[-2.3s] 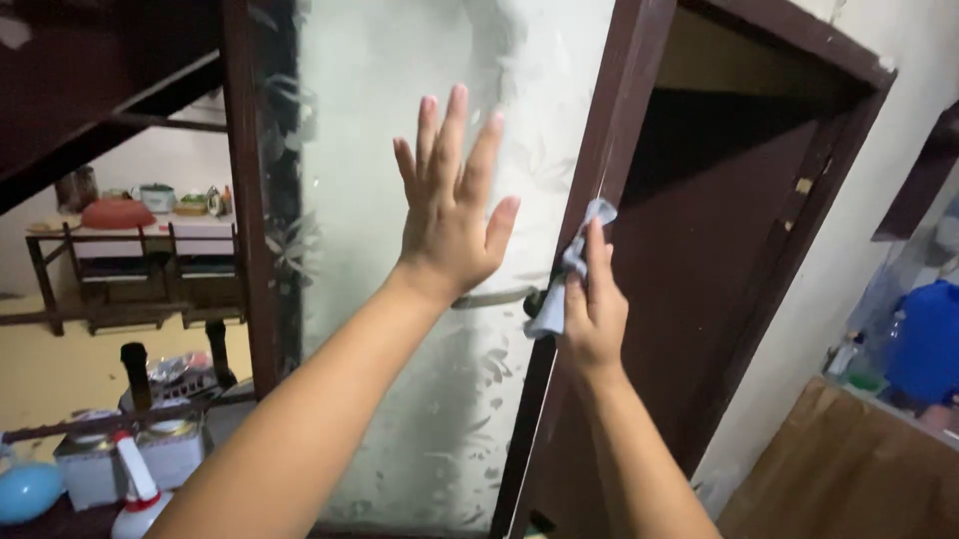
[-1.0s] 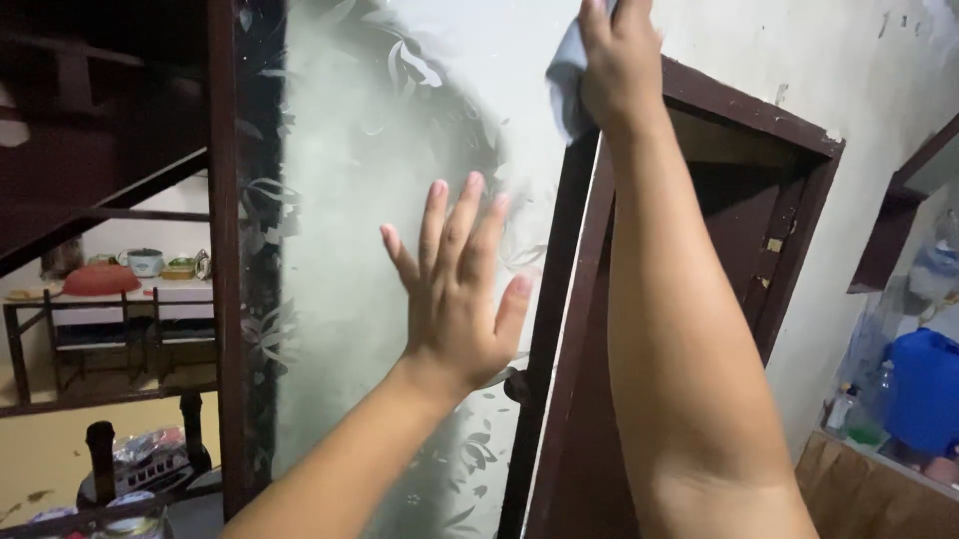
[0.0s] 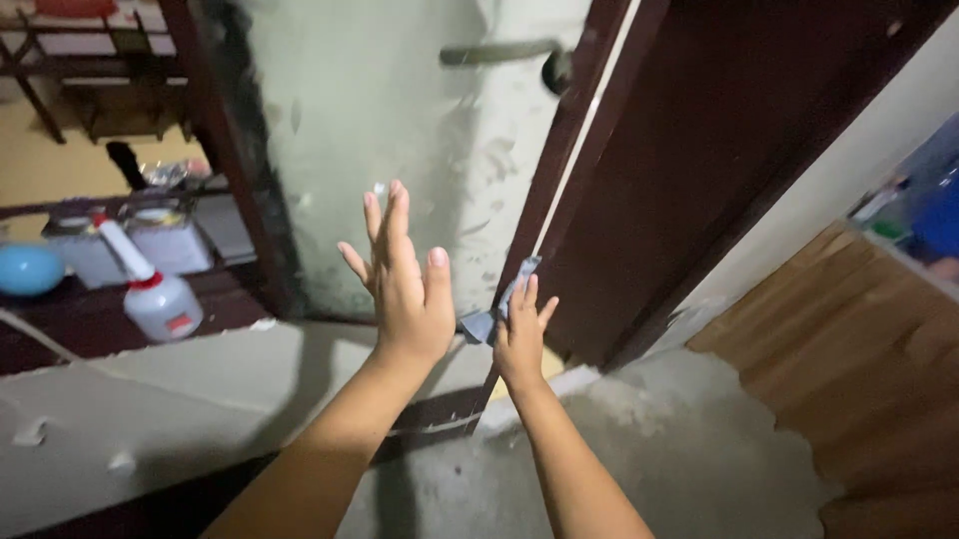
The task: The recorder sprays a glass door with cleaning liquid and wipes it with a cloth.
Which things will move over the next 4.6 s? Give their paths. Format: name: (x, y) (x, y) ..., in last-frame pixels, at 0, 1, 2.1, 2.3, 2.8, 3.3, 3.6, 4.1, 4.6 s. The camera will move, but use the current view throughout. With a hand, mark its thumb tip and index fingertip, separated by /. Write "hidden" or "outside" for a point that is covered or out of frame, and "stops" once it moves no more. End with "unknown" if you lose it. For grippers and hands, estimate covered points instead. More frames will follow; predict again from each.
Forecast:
blue-grey cloth: (502, 302) (353, 457) (277, 461) (225, 473) (127, 513) (212, 476) (316, 427) (369, 410) (315, 409)
white spray bottle with red nozzle: (154, 292) (154, 292) (154, 292) (154, 292) (150, 337) (239, 440) (374, 497) (412, 516) (372, 519)
left hand: (439, 253)/(398, 192) (304, 442)/(296, 409) (251, 445)/(283, 431) (200, 461)/(227, 439) (72, 525)/(116, 477) (158, 457)/(202, 435) (274, 405)/(318, 393) (334, 385)/(374, 375) (271, 388)/(316, 371)
right hand: (501, 322)/(516, 281) (373, 436)/(343, 409) (291, 423)/(273, 422) (240, 391)/(247, 342) (152, 337)/(171, 296) (270, 433)/(247, 377) (382, 502)/(362, 455) (414, 511)/(401, 467) (368, 512)/(360, 483)

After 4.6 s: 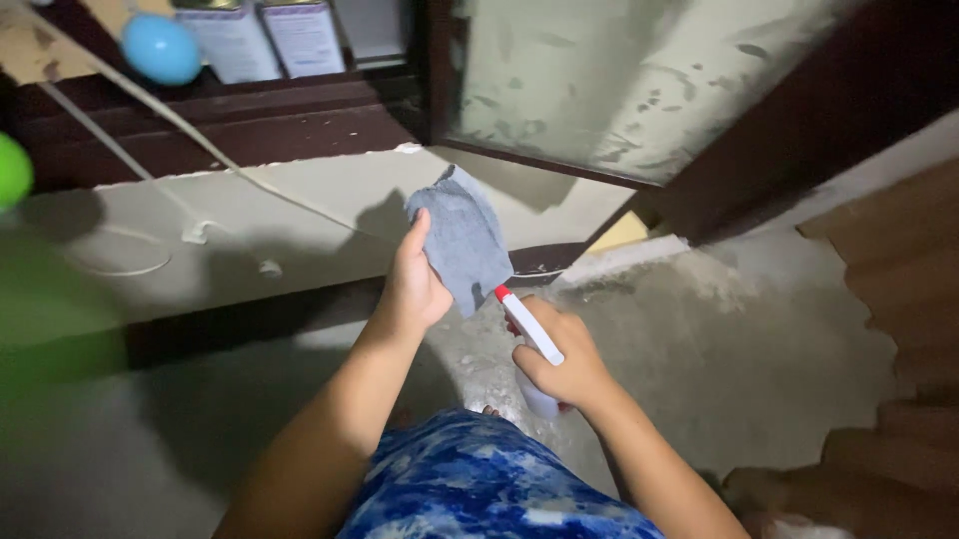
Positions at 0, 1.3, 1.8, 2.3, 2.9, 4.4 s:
blue-grey cloth: (460, 240) (291, 253) (320, 226) (489, 216) outside hidden
white spray bottle with red nozzle: (535, 359) (294, 113) (324, 107) stops
left hand: (419, 209)/(461, 199) (216, 240)/(258, 218) (250, 214)/(299, 189) (464, 147)/(473, 136) (797, 19)/outside unknown
right hand: (522, 351)/(514, 323) (260, 108)/(283, 42) (342, 149)/(349, 98) (536, 208)/(485, 202) (830, 40)/outside unknown

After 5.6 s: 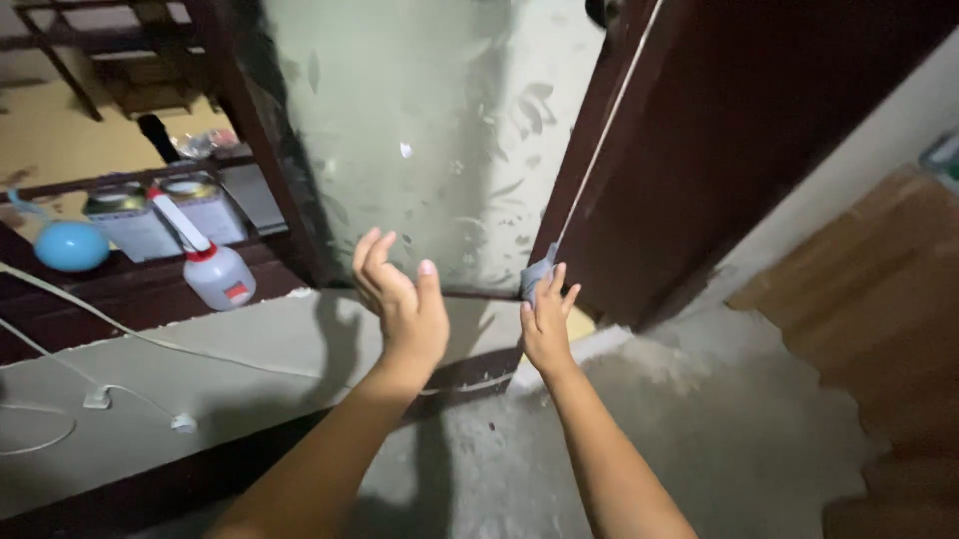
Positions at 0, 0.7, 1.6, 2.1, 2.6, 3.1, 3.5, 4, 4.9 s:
blue-grey cloth: (538, 277) (554, 309) (519, 330) (390, 332) (376, 345) (383, 362) (310, 314) (286, 255) (264, 172)
left hand: (427, 267)/(388, 234) (365, 338)/(380, 341) (338, 367)/(354, 368) (336, 387)/(347, 386) (312, 381)/(322, 378) (343, 333)/(375, 324) (263, 320)/(297, 308) (287, 265)/(322, 280) (257, 200)/(289, 209)
right hand: (526, 304)/(545, 267) (560, 309)/(564, 295) (532, 326)/(541, 308) (402, 322)/(406, 298) (386, 336)/(365, 323) (416, 362)/(400, 356) (431, 346)/(421, 346) (410, 317)/(398, 314) (363, 265)/(348, 261)

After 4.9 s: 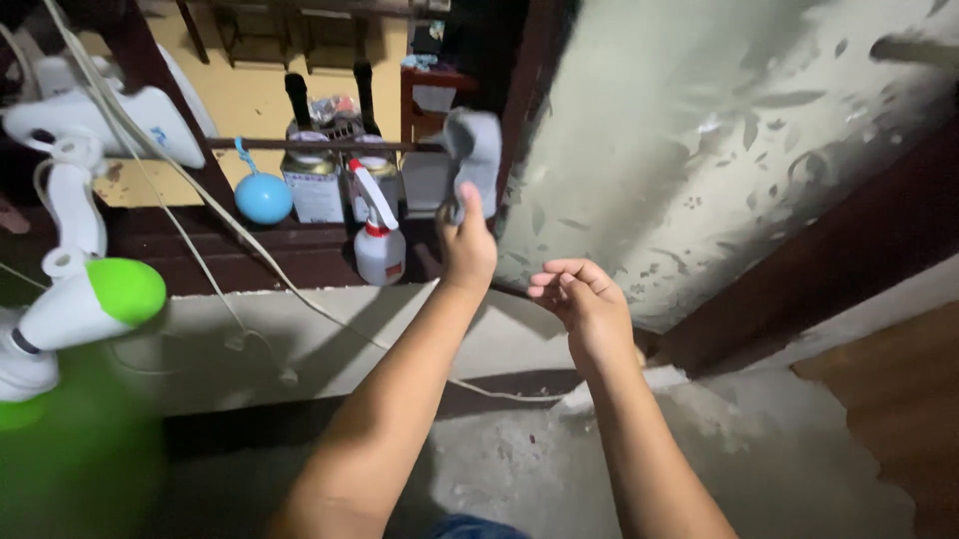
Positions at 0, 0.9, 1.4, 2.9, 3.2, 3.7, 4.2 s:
blue-grey cloth: (474, 157) hidden hidden outside (548, 187) (481, 312) (495, 301)
right hand: (565, 276)/(549, 268) outside outside (712, 181)/(695, 150) (689, 256)/(671, 233) (617, 334)/(597, 318) (631, 369)/(614, 357)

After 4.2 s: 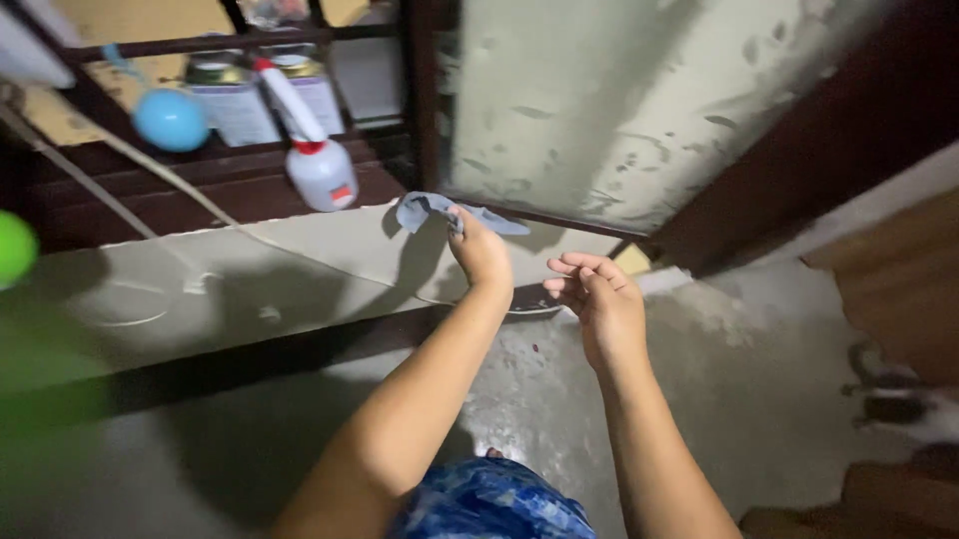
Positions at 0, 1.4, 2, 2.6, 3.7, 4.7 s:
blue-grey cloth: (447, 214) (660, 287) (656, 233) (674, 198) (806, 61) hidden
left hand: (454, 207)/(476, 215) (649, 249)/(645, 258) (542, 281)/(550, 289) (528, 259)/(537, 267) outside unknown
right hand: (585, 270)/(567, 260) (710, 285)/(662, 273) (638, 242)/(648, 232) (666, 199)/(666, 189) (780, 69)/(833, 17) unknown

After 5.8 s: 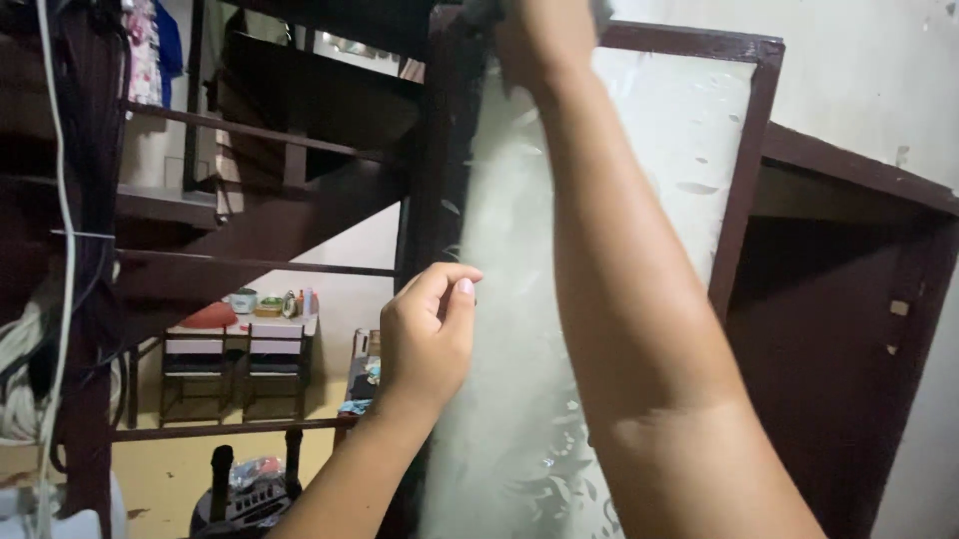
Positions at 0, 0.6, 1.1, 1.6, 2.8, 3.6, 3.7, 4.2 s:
blue-grey cloth: hidden hidden (589, 34) outside (771, 39) (743, 209) (713, 283) (689, 473)
left hand: (466, 281)/(475, 274) (463, 289)/(473, 284) (448, 280)/(455, 275) (428, 256)/(446, 259) (522, 229)/(531, 224) (575, 322)/(589, 319) (566, 352)/(582, 348) (577, 419)/(586, 409)

